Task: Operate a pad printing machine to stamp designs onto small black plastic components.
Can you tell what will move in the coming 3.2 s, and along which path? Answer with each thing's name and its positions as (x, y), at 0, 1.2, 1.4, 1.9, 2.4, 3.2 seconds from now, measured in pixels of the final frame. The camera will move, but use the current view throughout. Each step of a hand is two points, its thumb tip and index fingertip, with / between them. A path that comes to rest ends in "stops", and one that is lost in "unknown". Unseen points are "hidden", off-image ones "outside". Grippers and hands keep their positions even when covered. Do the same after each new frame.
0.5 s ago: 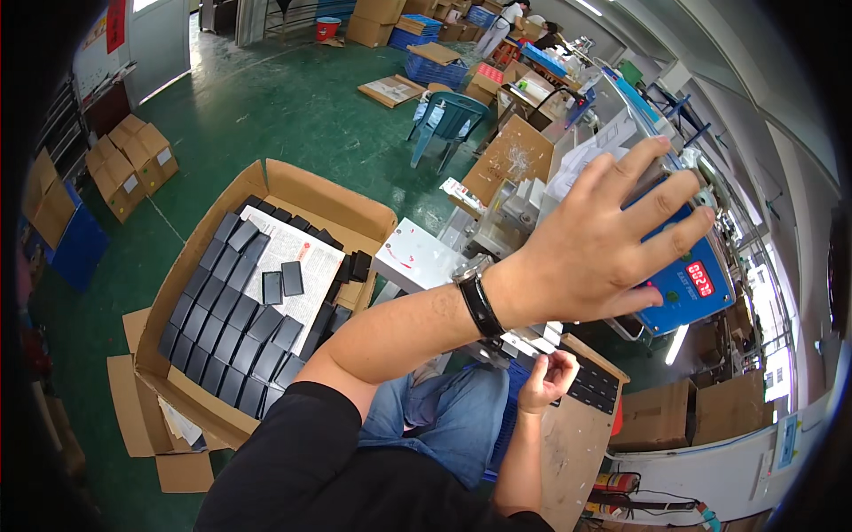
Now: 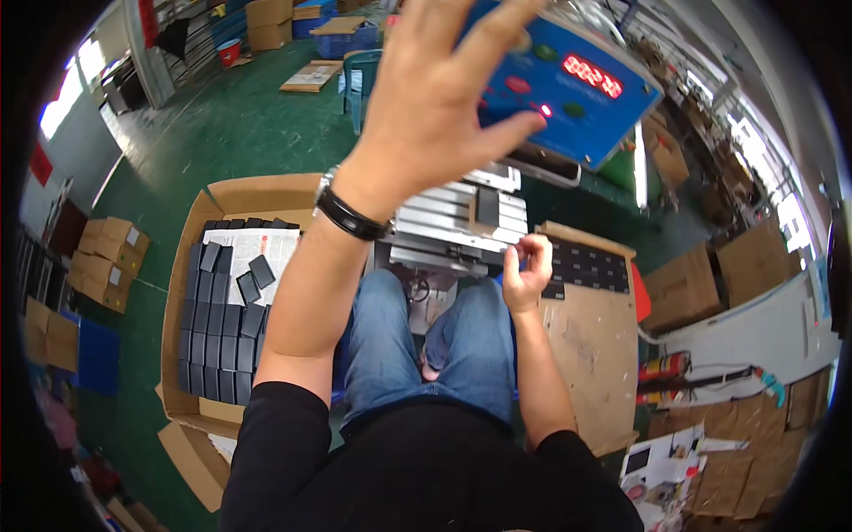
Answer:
left hand: (543, 111)/(554, 2) (519, 107)/(546, 10) (529, 115)/(545, 6) (544, 116)/(554, 14) (546, 119)/(559, 15) (547, 121)/(562, 18)

